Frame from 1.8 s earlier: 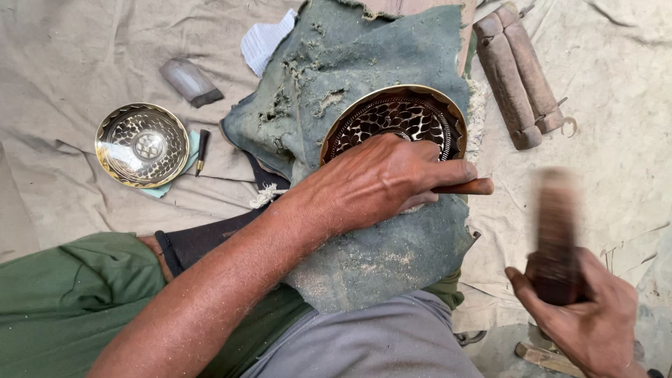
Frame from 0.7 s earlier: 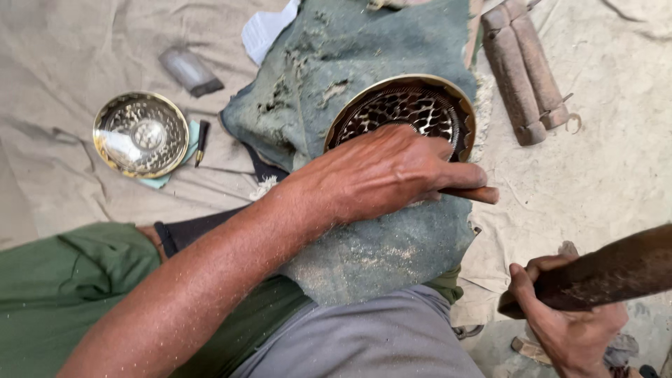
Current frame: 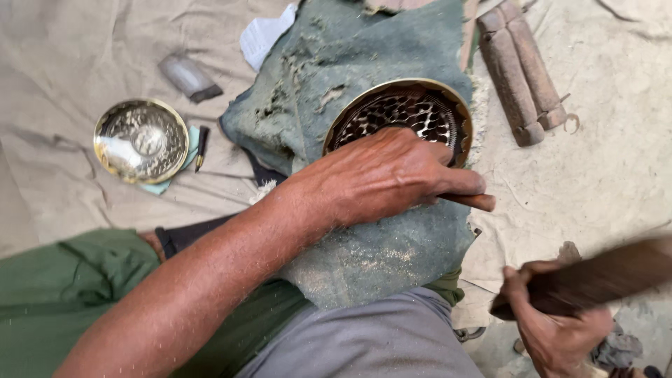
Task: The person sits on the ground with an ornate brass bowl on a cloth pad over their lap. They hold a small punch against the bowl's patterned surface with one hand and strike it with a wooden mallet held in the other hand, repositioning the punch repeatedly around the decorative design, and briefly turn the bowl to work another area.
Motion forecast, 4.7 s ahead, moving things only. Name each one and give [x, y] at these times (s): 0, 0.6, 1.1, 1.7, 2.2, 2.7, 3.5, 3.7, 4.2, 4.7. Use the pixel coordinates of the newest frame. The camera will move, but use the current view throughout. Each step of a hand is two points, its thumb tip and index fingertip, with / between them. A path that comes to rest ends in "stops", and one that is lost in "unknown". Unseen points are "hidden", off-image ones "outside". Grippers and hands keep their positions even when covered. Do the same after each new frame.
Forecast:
wooden mallet stick: [590, 279] [513, 250] [559, 244] [567, 276] [581, 308] [541, 255] [560, 117] [500, 131] [486, 111] [561, 177]
small brown punch: [464, 200] [461, 202] [474, 195] [468, 203] [464, 209] [469, 176] [380, 144] [386, 156] [377, 149] [451, 180]
left hand: [460, 197]/[472, 194] [465, 204]/[475, 197] [468, 188]/[480, 184] [478, 217]/[462, 199] [475, 219]/[435, 206] [457, 187]/[491, 171] [392, 162]/[383, 126] [393, 166]/[387, 146] [391, 163]/[376, 130] [438, 189]/[470, 166]
right hand: [504, 271]/[521, 267] [493, 277]/[512, 278] [492, 269]/[512, 263] [488, 267]/[500, 270] [488, 260]/[503, 268] [475, 249]/[488, 249] [556, 177]/[563, 155] [559, 159]/[556, 135] [579, 143]/[567, 113] [508, 218]/[525, 207]

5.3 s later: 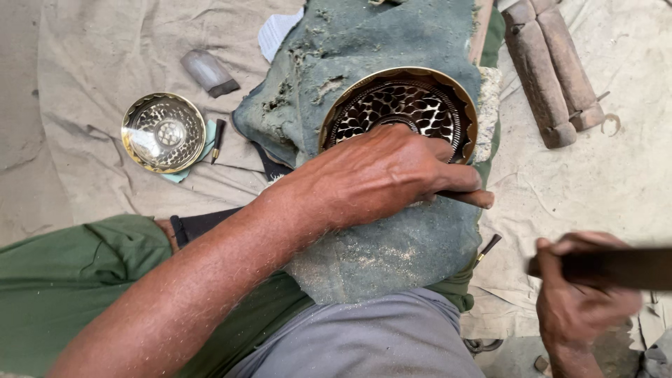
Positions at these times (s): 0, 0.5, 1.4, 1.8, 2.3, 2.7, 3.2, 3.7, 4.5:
wooden mallet stick: [611, 268] [555, 223] [516, 214] [592, 187] [652, 168] [548, 124] [579, 83] [634, 226] [572, 165]
small brown punch: [464, 196] [452, 183] [444, 181] [403, 132] [406, 145] [402, 140] [359, 128] [435, 136] [442, 135]
left hand: [452, 187]/[478, 194] [446, 185]/[448, 177] [439, 182]/[439, 175] [405, 161]/[407, 119] [404, 163]/[400, 127] [404, 161]/[396, 122] [383, 152]/[359, 103] [438, 161]/[448, 116] [440, 152]/[451, 106]
right hand: [548, 240]/[561, 245] [509, 246]/[524, 243] [522, 238]/[538, 235] [514, 232]/[534, 207] [597, 160]/[624, 135] [606, 138]/[619, 113] [492, 142]/[514, 129] [544, 223]/[577, 194] [620, 216]/[634, 185]

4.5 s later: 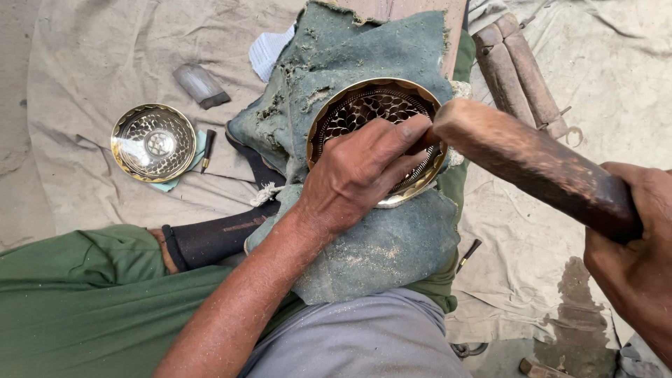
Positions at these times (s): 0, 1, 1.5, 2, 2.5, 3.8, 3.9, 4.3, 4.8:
wooden mallet stick: [541, 170] [596, 155] [541, 176] [592, 189] [631, 205] [617, 232] [628, 200] [649, 147] [571, 132]
small brown punch: [422, 142] [437, 143] [443, 148] [445, 152] [450, 156] [441, 136] [421, 132] [418, 136] [428, 138]
left hand: [421, 158]/[430, 115] [422, 160]/[439, 118] [425, 167]/[451, 130] [430, 165]/[463, 134] [423, 161]/[459, 133] [428, 153]/[446, 117] [418, 152]/[426, 111] [416, 150]/[416, 116] [426, 154]/[439, 114]
right hand: [585, 215]/[594, 187] [570, 199]/[577, 200] [570, 215]/[586, 186] [564, 215]/[584, 195] [562, 215]/[581, 195] [551, 222]/[574, 207] [560, 211]/[584, 188] [614, 177]/[626, 177] [614, 177]/[622, 169]

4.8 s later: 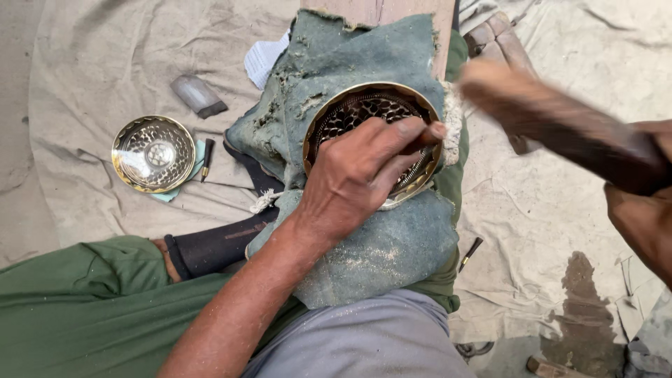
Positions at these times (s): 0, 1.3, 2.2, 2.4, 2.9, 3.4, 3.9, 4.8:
wooden mallet stick: [567, 128] [535, 173] [424, 214] [412, 208] [410, 203] [457, 225] [422, 218] [466, 170]
small brown punch: [423, 140] [417, 154] [415, 186] [394, 184] [414, 183] [334, 112] [313, 99] [351, 134]
left hand: [422, 156]/[433, 116] [408, 171]/[423, 136] [424, 210]/[434, 173] [413, 204]/[418, 169] [431, 200]/[441, 169] [364, 133]/[361, 107] [341, 117]/[337, 87] [365, 156]/[375, 116]
right hand: [612, 172]/[619, 163] [592, 204]/[609, 195] [404, 259]/[428, 219] [398, 257]/[422, 217] [388, 245]/[420, 203] [453, 240]/[446, 200] [392, 235]/[401, 209] [490, 227]/[507, 198]

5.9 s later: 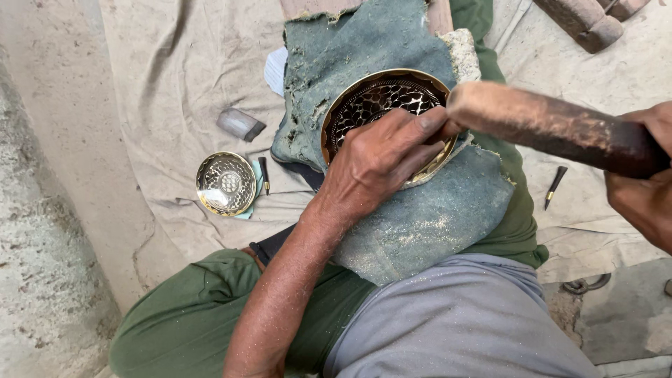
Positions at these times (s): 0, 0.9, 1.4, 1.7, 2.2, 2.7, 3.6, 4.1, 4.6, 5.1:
wooden mallet stick: [562, 128] [590, 135] [667, 169] [655, 173] [583, 154] [596, 158] [666, 198] [634, 140] [599, 135] [622, 117]
small brown punch: [441, 131] [458, 135] [470, 136] [474, 137] [472, 140] [475, 140] [480, 140] [460, 134] [469, 131] [468, 133]
left hand: [438, 149]/[449, 109] [448, 149]/[468, 114] [453, 150]/[479, 115] [456, 145]/[482, 117] [453, 149]/[481, 119] [455, 146]/[488, 121] [458, 153]/[484, 111] [455, 157]/[466, 123] [451, 154]/[470, 114] [454, 151]/[482, 119]
right hand: [616, 152]/[613, 138] [611, 163]/[623, 151] [619, 181]/[629, 184] [612, 188]/[626, 187] [606, 185]/[624, 178] [612, 192]/[625, 189] [606, 193]/[621, 192] [627, 178]/[640, 176] [631, 177]/[640, 168] [634, 170]/[649, 164]

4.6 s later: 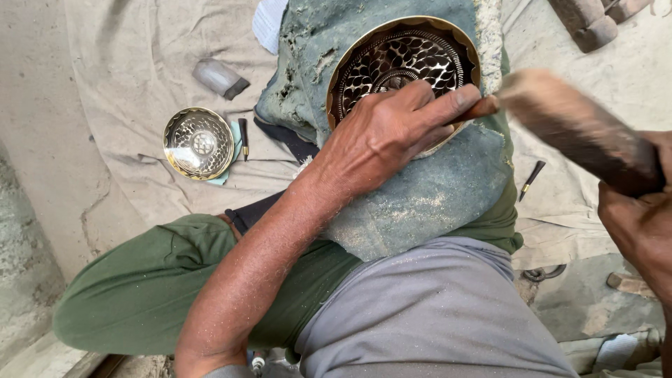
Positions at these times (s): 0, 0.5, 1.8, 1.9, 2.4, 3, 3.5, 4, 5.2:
wooden mallet stick: [583, 132] [607, 117] [646, 173] [568, 152] [607, 170] [565, 161] [643, 190] [636, 122] [602, 111]
small brown punch: [472, 110] [471, 111] [476, 123] [473, 126] [474, 129] [475, 134] [476, 135] [466, 107] [468, 95]
left hand: [449, 133]/[478, 90] [453, 130]/[489, 98] [453, 138]/[489, 106] [452, 138]/[489, 107] [456, 140]/[496, 113] [454, 135]/[498, 123] [455, 133]/[496, 123] [449, 132]/[482, 91] [453, 117]/[475, 77]
right hand: [605, 175]/[615, 167] [610, 168]/[623, 164] [582, 176]/[598, 173] [583, 179]/[595, 174] [592, 177]/[603, 184] [576, 186]/[600, 180] [585, 176]/[606, 180] [591, 179]/[605, 180] [599, 160]/[620, 153]

